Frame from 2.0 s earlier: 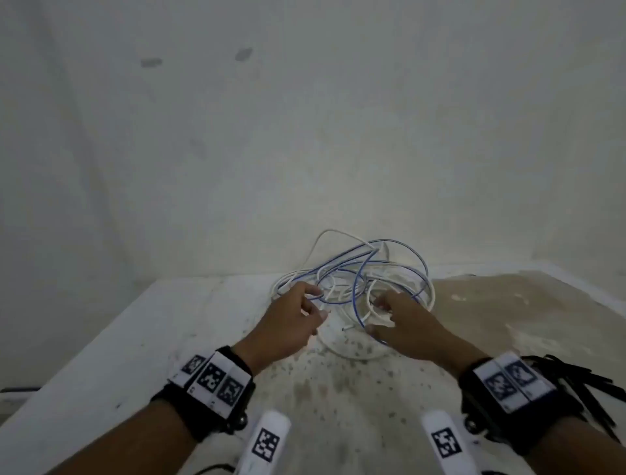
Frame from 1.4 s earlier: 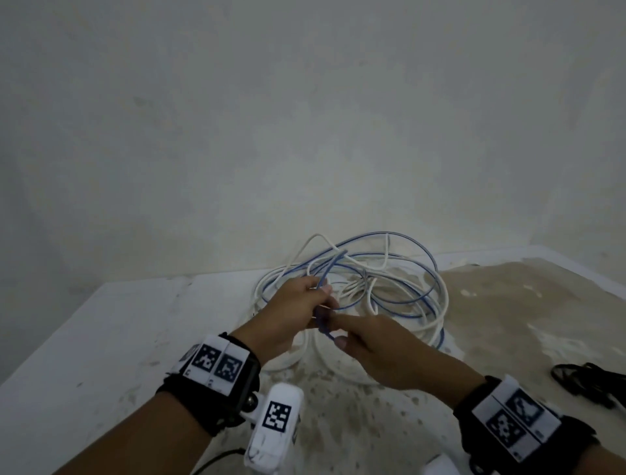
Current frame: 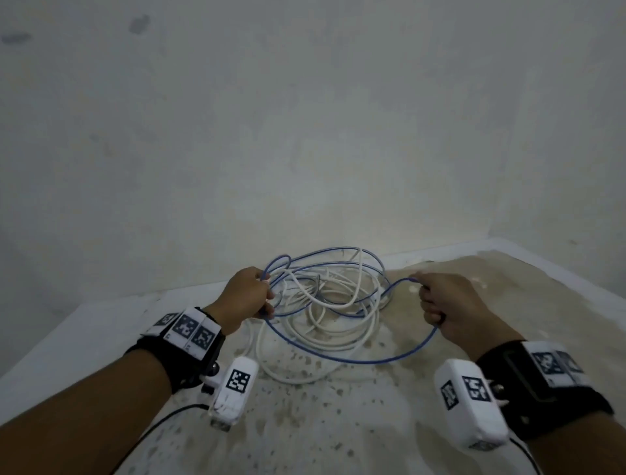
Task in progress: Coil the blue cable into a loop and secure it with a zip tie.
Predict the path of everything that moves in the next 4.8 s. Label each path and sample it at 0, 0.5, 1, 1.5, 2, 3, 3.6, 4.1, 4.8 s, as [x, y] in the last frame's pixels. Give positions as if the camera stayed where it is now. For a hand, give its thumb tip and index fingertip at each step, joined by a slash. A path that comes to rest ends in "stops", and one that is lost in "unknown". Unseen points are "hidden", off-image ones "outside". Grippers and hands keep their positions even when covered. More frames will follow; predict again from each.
blue cable: [347, 309] [362, 308] [320, 295] [229, 293] [217, 296] [276, 267] [259, 271] [246, 273] [240, 275]
left hand: [265, 283]/[271, 281] [311, 262]/[309, 277] [281, 246]/[286, 264] [206, 229]/[219, 242] [191, 253]/[207, 245] [268, 272]/[280, 295] [234, 241]/[248, 240] [230, 240]/[238, 247] [228, 243]/[237, 255]
right hand: [417, 275]/[408, 280] [409, 269]/[401, 278] [368, 236]/[353, 244] [242, 235]/[241, 253] [230, 247]/[228, 263] [316, 227]/[302, 223] [268, 227]/[258, 244] [254, 242]/[242, 242] [242, 249]/[230, 245]

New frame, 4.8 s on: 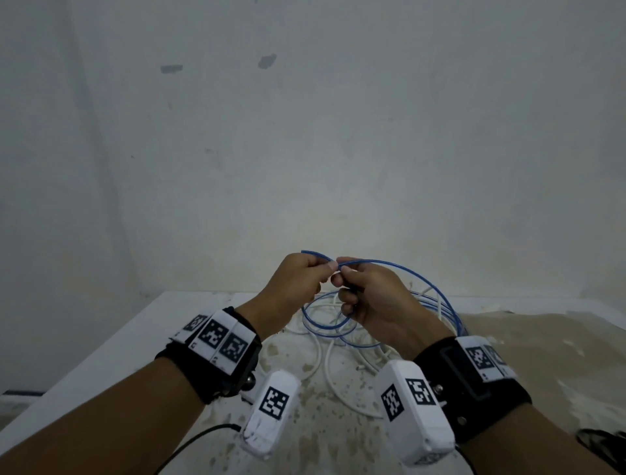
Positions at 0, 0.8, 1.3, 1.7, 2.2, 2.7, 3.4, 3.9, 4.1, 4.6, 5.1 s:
blue cable: [337, 294] [349, 299] [350, 302] [333, 294] [326, 301] [333, 297] [385, 214] [398, 231] [401, 210] [376, 251] [358, 267]
left hand: [331, 261]/[338, 274] [335, 257]/[339, 267] [340, 264]/[338, 273] [330, 260]/[324, 269] [334, 268]/[331, 276] [334, 259]/[333, 272] [376, 269]/[395, 288] [363, 254]/[368, 249] [360, 226]/[357, 219] [333, 254]/[336, 250] [338, 241]/[347, 244]
right hand: [342, 269]/[330, 263] [349, 261]/[337, 262] [347, 269]/[337, 268] [355, 268]/[361, 285] [336, 273]/[333, 286] [340, 263]/[336, 286] [418, 192]/[406, 205] [432, 209]/[418, 222] [441, 186]/[425, 200] [411, 227]/[398, 239] [385, 250]/[375, 263]

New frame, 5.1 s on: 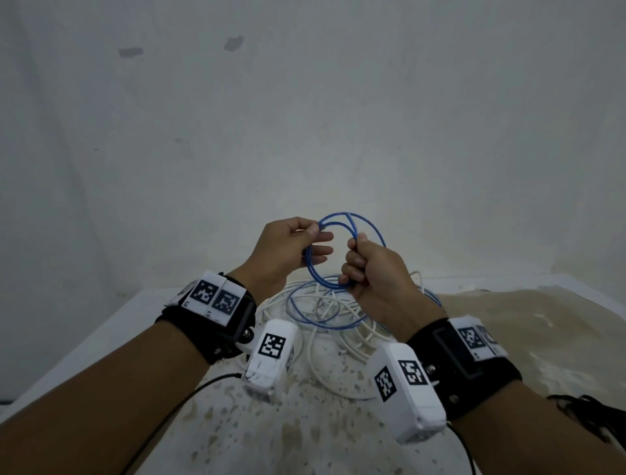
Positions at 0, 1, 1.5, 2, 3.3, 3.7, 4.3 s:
blue cable: [334, 253] [324, 268] [315, 268] [317, 266] [354, 229] [340, 239] [323, 266]
left hand: [313, 228]/[322, 230] [312, 229]/[329, 231] [325, 217]/[327, 237] [321, 213]/[326, 231] [345, 261]/[349, 314] [308, 241]/[318, 241] [306, 228]/[325, 222]
right hand: [360, 235]/[350, 247] [347, 239]/[341, 253] [331, 237]/[316, 256] [340, 225]/[334, 248] [388, 212]/[374, 224] [374, 224]/[361, 237] [344, 238]/[341, 258]

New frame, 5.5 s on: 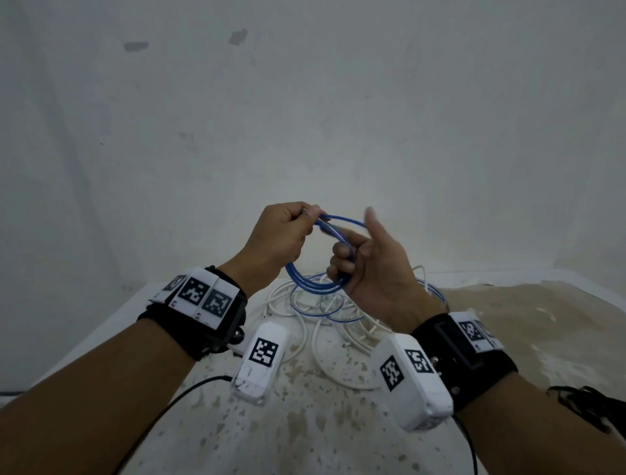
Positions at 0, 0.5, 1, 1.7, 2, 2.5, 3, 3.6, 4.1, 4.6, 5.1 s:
blue cable: [320, 257] [319, 243] [323, 250] [332, 277] [336, 295] [346, 289] [372, 313] [418, 319] [482, 354] [480, 368] [476, 362]
left hand: [312, 207]/[324, 221] [297, 198]/[316, 208] [296, 211]/[315, 218] [324, 243]/[323, 253] [332, 262]/[326, 272] [344, 249]/[342, 260] [375, 278]/[367, 288] [423, 276]/[421, 289] [488, 307]/[487, 324] [488, 320]/[488, 336] [483, 314]/[486, 330]
right hand: [361, 211]/[319, 230] [351, 230]/[338, 227] [346, 215]/[338, 245] [344, 238]/[346, 261] [339, 254]/[343, 275] [365, 254]/[348, 269] [379, 277]/[368, 294] [443, 289]/[435, 292] [528, 325]/[520, 335] [599, 385]/[603, 402] [613, 331]/outside

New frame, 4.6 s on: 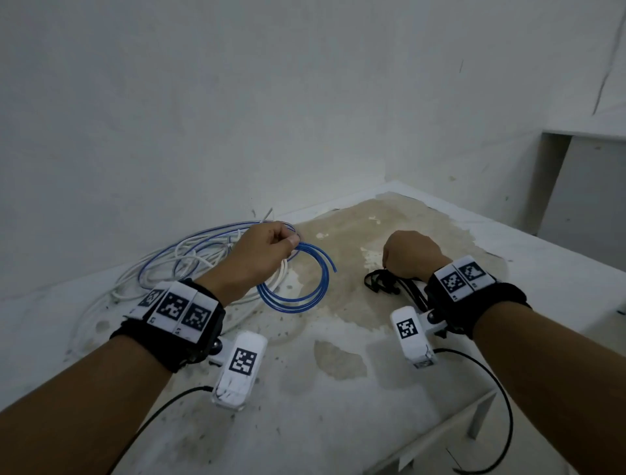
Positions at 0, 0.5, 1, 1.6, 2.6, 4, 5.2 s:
blue cable: [294, 278] [290, 275] [239, 266] [172, 269] [159, 267] [164, 284] [148, 271]
black zip tie: hidden [402, 243] [247, 239] [177, 231] [146, 227] [173, 253] [138, 213]
left hand: [295, 235]/[295, 249] [289, 232]/[292, 245] [229, 221]/[230, 236] [158, 233]/[163, 236] [147, 242]/[139, 244] [163, 247]/[171, 260] [135, 232]/[145, 241]
right hand: [395, 261]/[398, 272] [390, 216]/[396, 218] [243, 219]/[243, 219] [168, 230]/[169, 240] [138, 221]/[145, 226] [158, 234]/[169, 239] [134, 206]/[137, 218]

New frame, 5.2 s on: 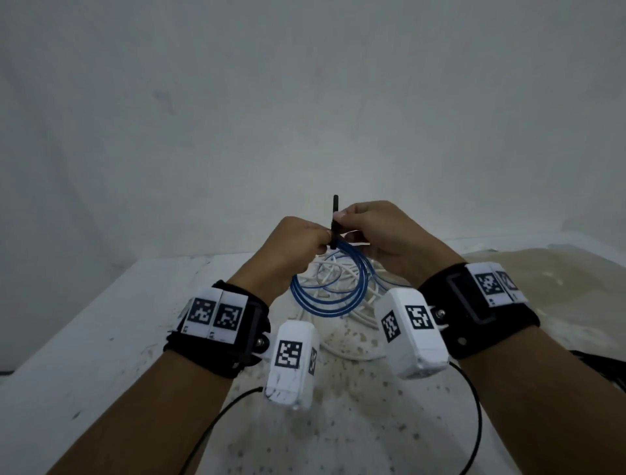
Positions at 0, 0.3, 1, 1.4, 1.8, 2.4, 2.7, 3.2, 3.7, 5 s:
blue cable: [330, 279] [333, 273] [338, 252] [335, 263] [336, 271] [338, 275] [343, 279] [343, 287] [342, 281] [335, 292]
black zip tie: [335, 221] [344, 205] [344, 194] [339, 198] [342, 200] [345, 198] [351, 207] [350, 218] [344, 208] [339, 220]
left hand: [325, 238]/[335, 250] [325, 230]/[331, 241] [324, 198]/[344, 193] [322, 218]/[333, 223] [321, 230]/[338, 231] [327, 227]/[341, 233] [337, 237]/[350, 248] [334, 248]/[349, 254] [345, 231]/[348, 246] [339, 237]/[334, 259]
right hand: [333, 214]/[334, 226] [339, 201]/[343, 214] [340, 193]/[338, 201] [335, 212]/[337, 206] [333, 219]/[338, 211] [336, 198]/[346, 203] [345, 211]/[351, 218] [341, 224]/[346, 231] [336, 211]/[339, 223] [334, 230]/[335, 233]

